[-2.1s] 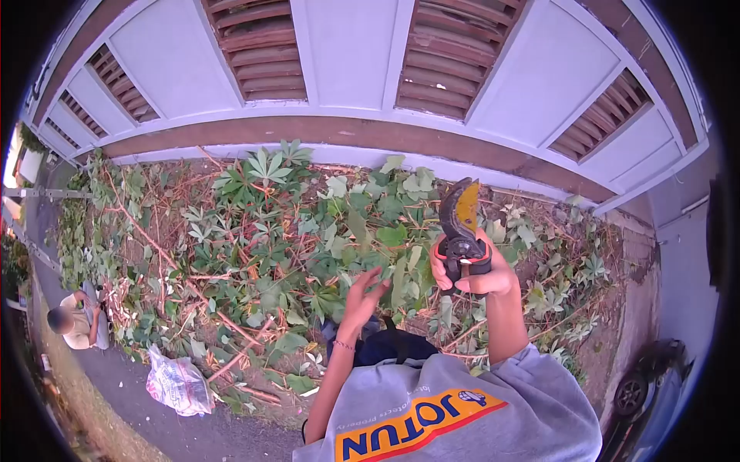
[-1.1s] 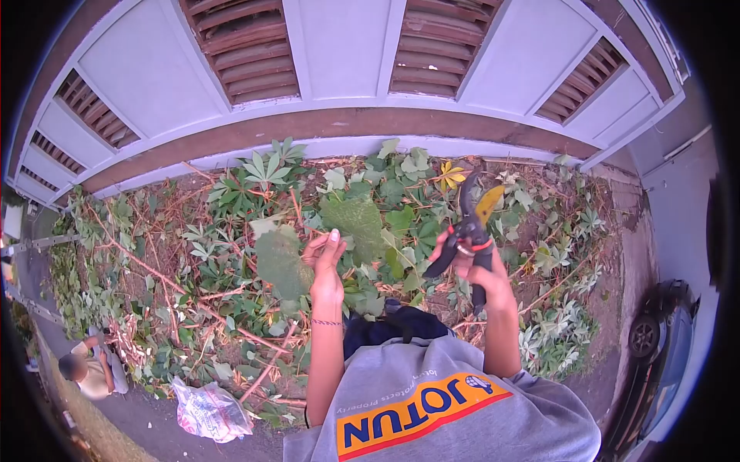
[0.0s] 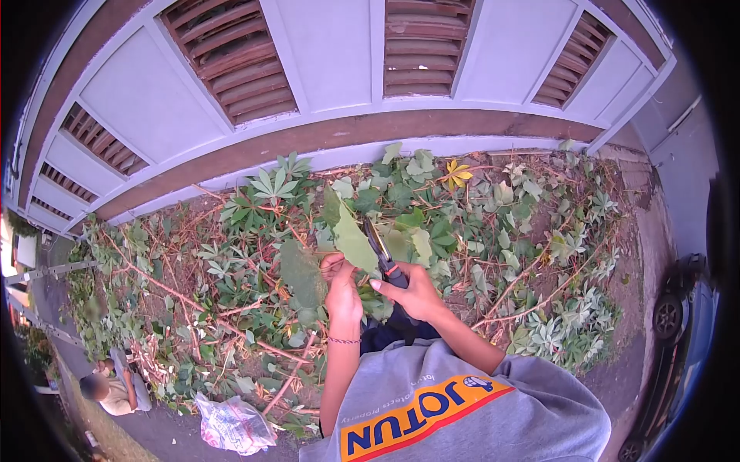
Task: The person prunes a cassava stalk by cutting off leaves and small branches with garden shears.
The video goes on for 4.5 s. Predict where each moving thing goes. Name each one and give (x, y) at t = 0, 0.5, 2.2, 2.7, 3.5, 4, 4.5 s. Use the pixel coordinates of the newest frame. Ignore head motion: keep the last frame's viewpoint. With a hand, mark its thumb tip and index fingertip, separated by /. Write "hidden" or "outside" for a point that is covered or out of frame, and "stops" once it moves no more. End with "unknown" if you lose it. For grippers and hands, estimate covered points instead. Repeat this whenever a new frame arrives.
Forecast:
garden shears with yellow blade: (387, 266) (426, 192) (422, 198) (382, 273) (438, 316) hidden hidden
short sprig with broad leaves: (341, 248) (321, 224) hidden hidden hidden hidden hidden
left hand: (348, 256)/(336, 255) (357, 224)/(349, 222) (262, 378)/(248, 326) unknown
right hand: (373, 285)/(385, 287) (419, 198)/(414, 203) (416, 203)/(417, 209) (377, 283)/(382, 285) (439, 329)/(447, 327) (434, 294)/(443, 294) (417, 293)/(426, 290)

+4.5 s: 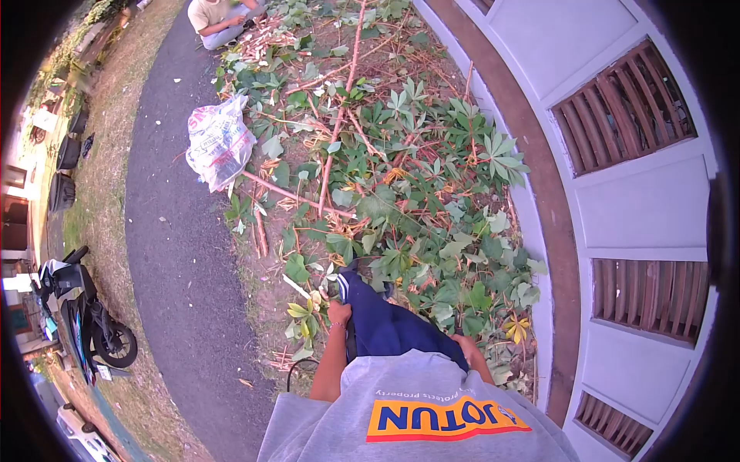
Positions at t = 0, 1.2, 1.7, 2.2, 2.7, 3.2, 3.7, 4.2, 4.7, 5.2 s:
garden shears with yellow blade: hidden hidden hidden hidden (400, 321) (402, 297) (397, 311) (391, 315) (404, 327) (411, 342)
long branching leafy stem: (402, 217) (402, 217) (402, 217) (402, 217) (402, 217) (402, 217) (392, 229) (406, 221) (391, 177) (337, 171)
left hand: (350, 302)/(338, 304) (323, 302)/(316, 302) (292, 232)/(292, 232) (291, 215)/(292, 213) (298, 233)/(297, 233) (336, 200)/(336, 200) (371, 206)/(373, 200) (387, 198)/(389, 197) (359, 195)/(361, 194) (319, 199)/(320, 202)
right hand: (450, 336)/(450, 342) (425, 341)/(422, 348) (402, 320)/(401, 326) (398, 316)/(396, 315) (386, 323)/(388, 330) (392, 295)/(396, 302) (388, 307)/(393, 314) (382, 311)/(387, 320) (393, 322)/(397, 331) (405, 340)/(401, 344)

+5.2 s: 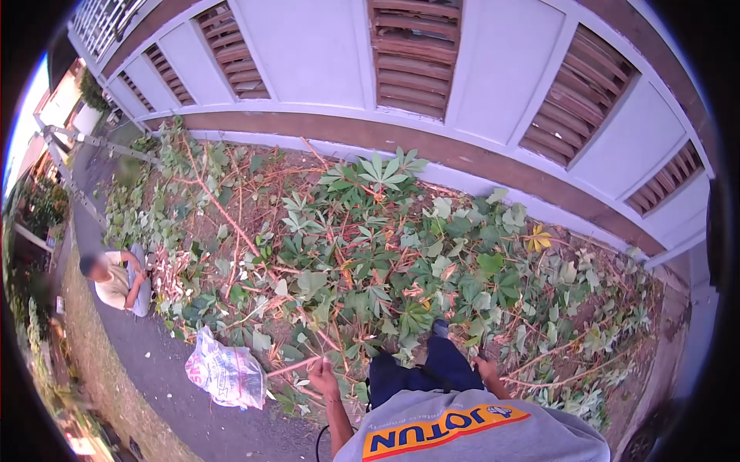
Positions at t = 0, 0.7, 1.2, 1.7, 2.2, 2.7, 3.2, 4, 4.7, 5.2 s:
garden shears with yellow blade: (480, 356) (521, 293) (508, 303) (545, 292) (568, 343) (568, 323) (531, 283) (469, 293) (452, 309) (455, 302)
long branching leafy stem: (314, 329) outside hidden (577, 194) (557, 324) (558, 326) (519, 289) (405, 298) (377, 328) (381, 362)
left hand: (325, 360)/(328, 360) outside unknown
right hand: (474, 359)/(476, 363) (514, 289)/(515, 290) (506, 294)/(504, 295) (548, 302)/(538, 293) (571, 358)/(561, 351) (570, 341)/(561, 331) (534, 300)/(524, 292) (473, 311)/(464, 305) (453, 325)/(449, 302) (454, 321)/(452, 292)

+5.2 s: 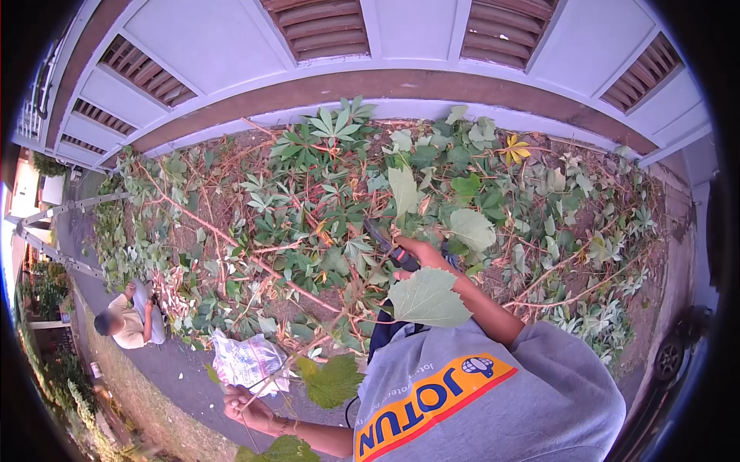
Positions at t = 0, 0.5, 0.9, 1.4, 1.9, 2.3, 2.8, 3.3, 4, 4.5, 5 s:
garden shears with yellow blade: (395, 254) (420, 296) (439, 304) (431, 289) (443, 236) (433, 262) (413, 254) (439, 230) (411, 254) (388, 272) (432, 241)
long branching leafy stem: (318, 341) (326, 371) (351, 391) (327, 376) (343, 308) (292, 241) (352, 254) (339, 247) (342, 220) (381, 224) (375, 233)
left hand: (237, 404)/(237, 403) (230, 408)/(233, 410) (226, 419)/(227, 416) (225, 412)/(228, 417) (239, 394)/(236, 395) (266, 346)/(259, 344) (303, 332)/(295, 325) (319, 309)/(314, 302) (332, 282)/(327, 272) (360, 277)/(355, 266) (367, 253)/(363, 241)
right hand: (397, 277)/(391, 243) (442, 313)/(410, 288) (460, 317)/(419, 302) (458, 319)/(418, 301) (426, 249)/(426, 252) (432, 285)/(429, 264) (408, 279)/(405, 254) (420, 246)/(427, 238) (414, 283)/(414, 257) (382, 301)/(378, 266) (419, 260)/(419, 244)

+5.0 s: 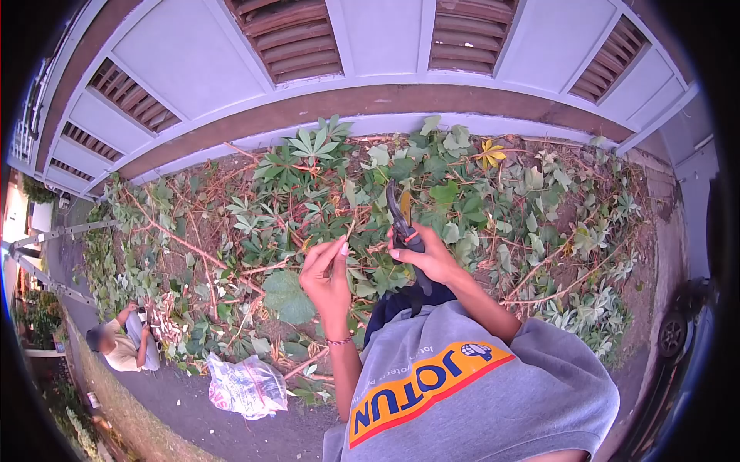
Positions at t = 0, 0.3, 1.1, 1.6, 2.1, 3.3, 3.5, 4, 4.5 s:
garden shears with yellow blade: (405, 233) (392, 268) (389, 260) (408, 252) (454, 254) (506, 263) (503, 264) (481, 236) (419, 274)
thin green stem with one leaf: hidden hidden hidden hidden hidden (416, 252) (398, 228) (350, 197) (354, 210)
left hand: (344, 247)/(340, 236) (352, 253)/(350, 242) (294, 320)/(289, 307) (386, 316)/(384, 297) (373, 328)/(376, 325) (416, 269)/(421, 264) (402, 259)/(402, 255) (379, 255)/(372, 247) (359, 295)/(352, 282)
right hand: (394, 251)/(394, 237) (386, 286)/(391, 262) (390, 284)/(384, 273) (406, 272)/(391, 261) (450, 266)/(456, 256) (506, 271)/(505, 268) (502, 272)/(503, 266) (478, 248)/(476, 236) (421, 296)/(418, 277)

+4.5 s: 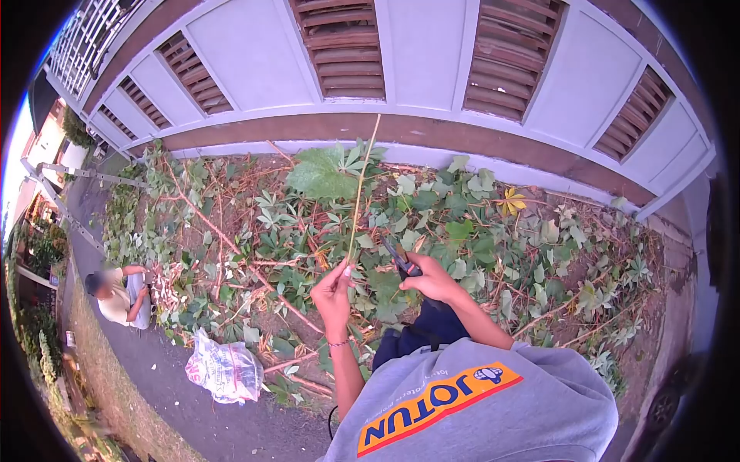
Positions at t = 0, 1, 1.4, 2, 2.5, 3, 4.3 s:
garden shears with yellow blade: (405, 266) (440, 180) (423, 189) (418, 163) (423, 152) (449, 138) (433, 169)
thin green stem with one leaf: (360, 196) (378, 146) (368, 136) (374, 138) (368, 188) (411, 160) (416, 177)
left hand: (347, 270)/(344, 258) (377, 152)/(373, 151) (355, 132)/(351, 135) (359, 138)/(355, 139) (422, 182)/(406, 164) (415, 179)/(414, 174) (402, 208)/(398, 201)
right hand: (402, 285)/(403, 269) (437, 185)/(437, 190) (424, 194)/(426, 197) (414, 168)/(416, 180) (424, 159)/(424, 173) (445, 138)/(445, 150) (427, 172)/(433, 185)

